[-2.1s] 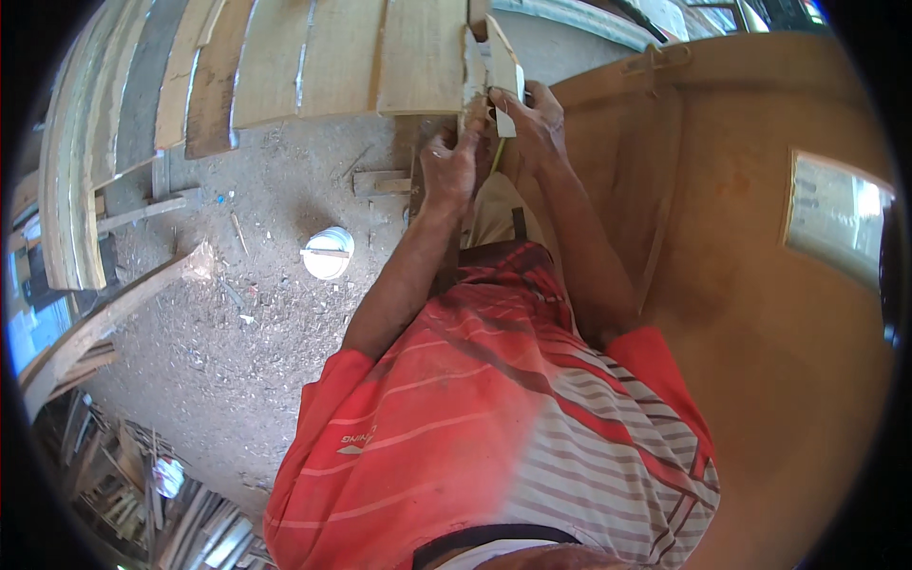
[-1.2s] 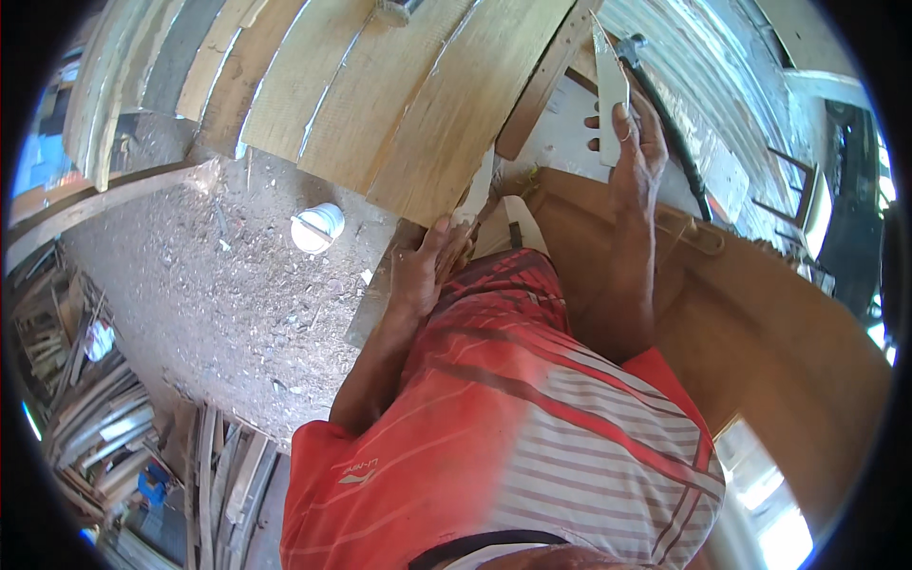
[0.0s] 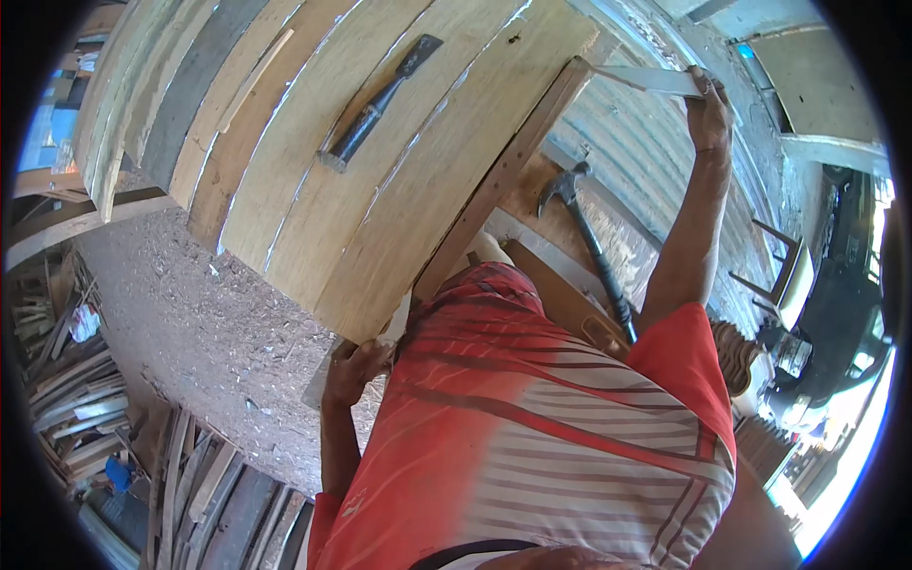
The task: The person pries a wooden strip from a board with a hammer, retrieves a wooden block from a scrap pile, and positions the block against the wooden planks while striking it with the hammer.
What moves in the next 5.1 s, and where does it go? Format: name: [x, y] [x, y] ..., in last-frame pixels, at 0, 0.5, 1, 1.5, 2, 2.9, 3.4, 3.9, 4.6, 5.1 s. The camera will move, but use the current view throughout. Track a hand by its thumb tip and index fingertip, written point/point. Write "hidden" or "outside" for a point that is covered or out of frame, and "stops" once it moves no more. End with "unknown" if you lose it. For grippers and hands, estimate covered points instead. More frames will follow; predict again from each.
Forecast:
pale wooden wedge: [648, 80] [620, 41] [599, 43] [595, 41] [595, 39] [599, 31] stops
black-handled claw hammer: [589, 238] [589, 238] [589, 238] [589, 238] [589, 238] [589, 238] [591, 230] [702, 93] [704, 58] [687, 60]
right hand: [703, 72]/[697, 67] [652, 15]/[643, 14] [613, 6]/[611, 4] [616, 7]/[612, 5] [614, 7]/[611, 7] [615, 134]/[617, 139] [586, 248]/[593, 229] [691, 60]/[683, 64] [676, 20]/[669, 25] [665, 21]/[664, 33]

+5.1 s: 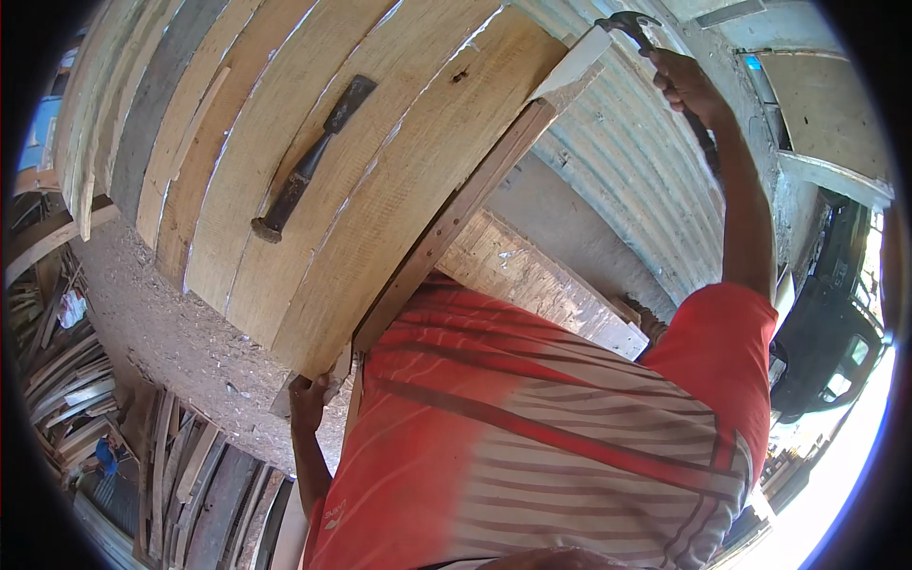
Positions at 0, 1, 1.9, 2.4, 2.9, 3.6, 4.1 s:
black-handled claw hammer: [684, 100] [705, 83] [463, 104] [482, 85] [513, 61] [492, 75] [516, 185]
left hand: [325, 373]/[328, 368] [330, 373]/[334, 367] [242, 305]/[252, 290] [235, 304]/[242, 286] [231, 296]/[242, 280] [226, 298]/[241, 287] [274, 340]/[286, 327]
right hand: [666, 47]/[663, 59] [702, 52]/[687, 43] [432, 64]/[442, 80] [443, 37]/[453, 56] [487, 37]/[490, 31] [460, 33]/[474, 50] [505, 177]/[514, 178]

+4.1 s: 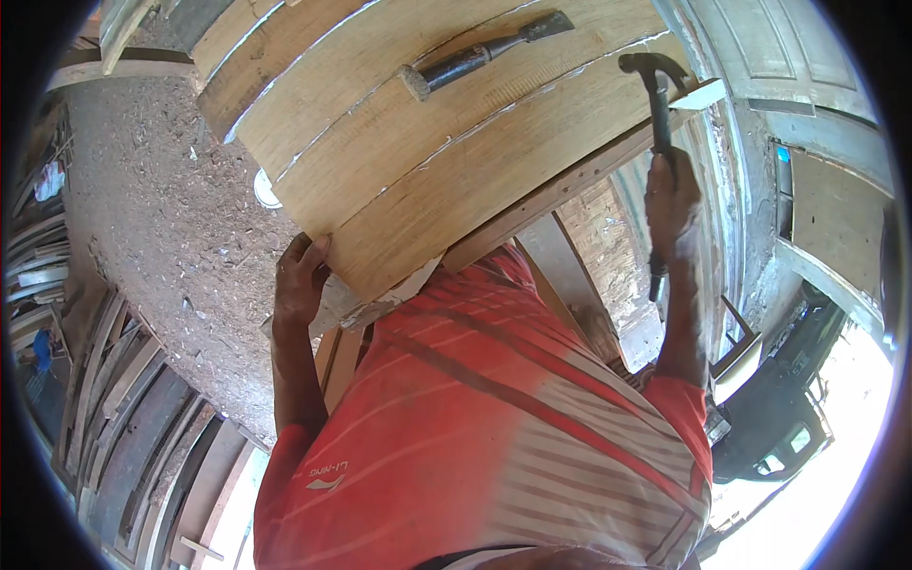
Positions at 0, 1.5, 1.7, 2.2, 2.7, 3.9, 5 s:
black-handled claw hammer: [661, 164] [519, 204] [567, 186] [614, 155] [580, 75] outside outside
left hand: [322, 236]/[331, 230] [326, 237]/[335, 234] [319, 237]/[329, 229] [308, 230]/[300, 214] [275, 177]/[291, 172] [228, 133]/[248, 119] [205, 74]/[226, 75]
right hand: [656, 155]/[652, 159] [526, 234]/[533, 219] [567, 214]/[573, 204] [610, 169]/[615, 148] [575, 78]/[572, 62] outside outside

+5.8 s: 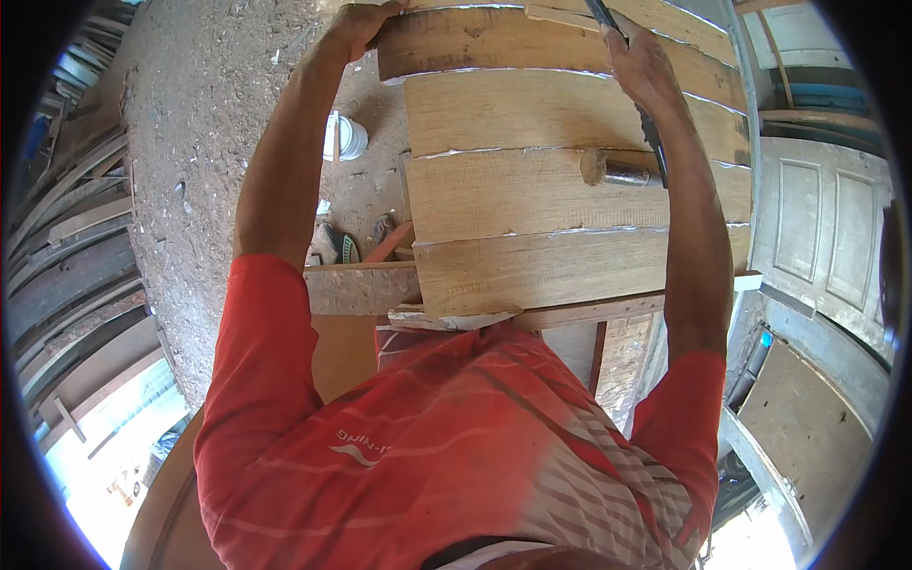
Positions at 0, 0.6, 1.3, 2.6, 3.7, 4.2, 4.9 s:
black-handled claw hammer: [627, 60] [622, 56] [590, 44] [582, 37] [670, 75] [675, 83] [573, 390]
left hand: [403, 1]/[397, 8] [411, 2]/[401, 13] outside outside outside outside [333, 174]/[354, 165]
right hand: [609, 29]/[611, 18] [607, 32]/[608, 28] [571, 14]/outside [572, 7]/outside [658, 39]/[665, 27] [662, 57]/[661, 57] [577, 379]/[583, 369]

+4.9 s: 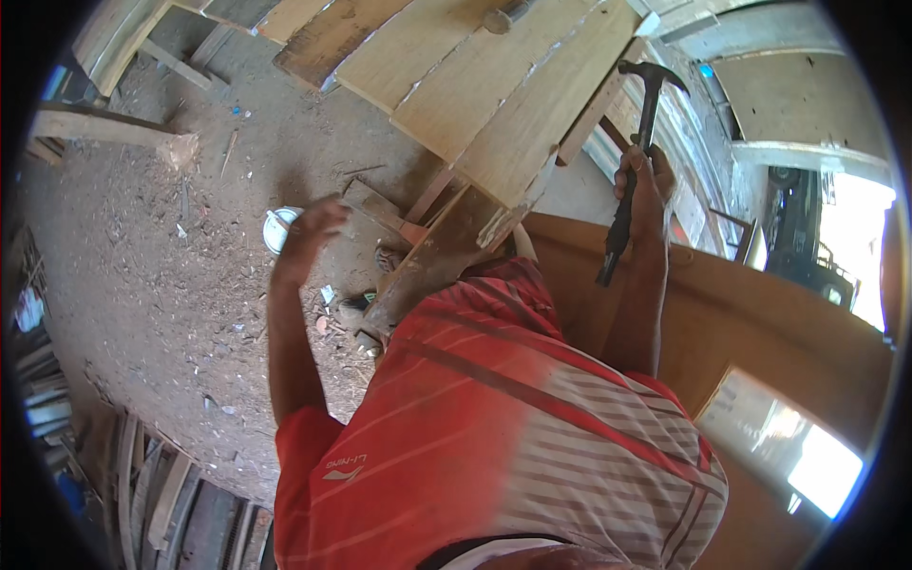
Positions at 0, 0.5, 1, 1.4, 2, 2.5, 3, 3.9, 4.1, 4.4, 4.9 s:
black-handled claw hammer: [638, 160] [612, 206] [599, 214] [598, 204] [588, 257] [546, 324] [541, 332] [541, 323] [551, 311] [551, 308] [540, 318]
left hand: [332, 210]/[337, 197] [467, 253]/[440, 217] [502, 217]/[473, 222] [499, 200]/[477, 203] [516, 217]/[513, 220] [516, 212]/[517, 218] [522, 216]/[522, 210] [521, 212]/[520, 209] [519, 211]/[518, 209] [519, 213]/[519, 198] [520, 211]/[520, 197]
right hand: [633, 146]/[627, 145] [608, 198]/[603, 205] [594, 210]/[588, 210] [592, 196]/[587, 194] [582, 261]/[582, 257] [549, 331]/[558, 322] [543, 330]/[547, 322] [538, 325]/[547, 316] [541, 318]/[550, 311] [535, 318]/[550, 310] [534, 320]/[548, 310]

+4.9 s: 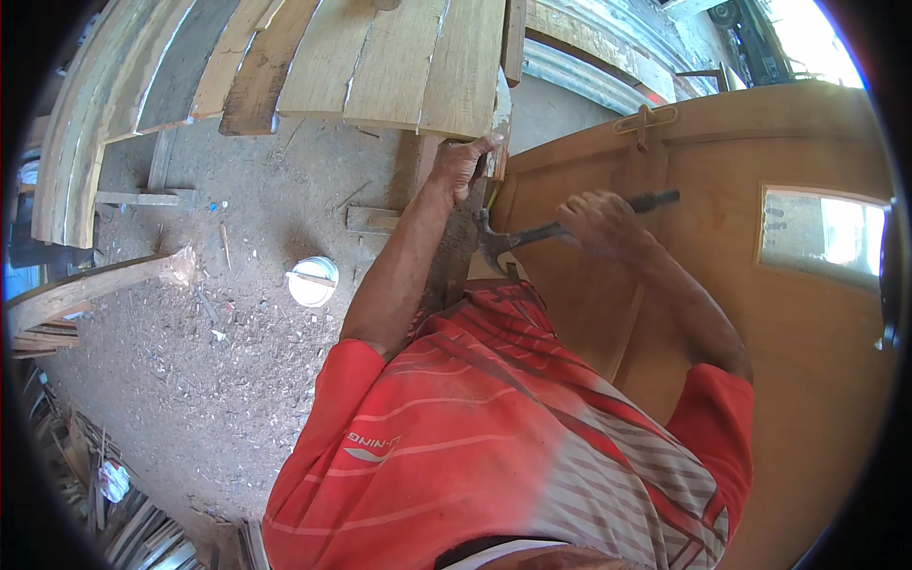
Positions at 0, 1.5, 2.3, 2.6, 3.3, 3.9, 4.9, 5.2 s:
black-handled claw hammer: [567, 225] [463, 175] [369, 193] [341, 147] [196, 43] [184, 26] [208, 9] [202, 5]
left hand: [498, 141]/[493, 131] [345, 391]/[363, 394] [242, 106]/[253, 113] [252, 110]/[257, 116] [144, 138]/[159, 144] stops
right hand: [563, 230]/[570, 214] [454, 196]/[462, 200] [359, 214]/[366, 204] [326, 167]/[337, 155] [188, 51]/[202, 46] [176, 35]/[190, 25] [196, 6]/[208, 0] [192, 0]/outside

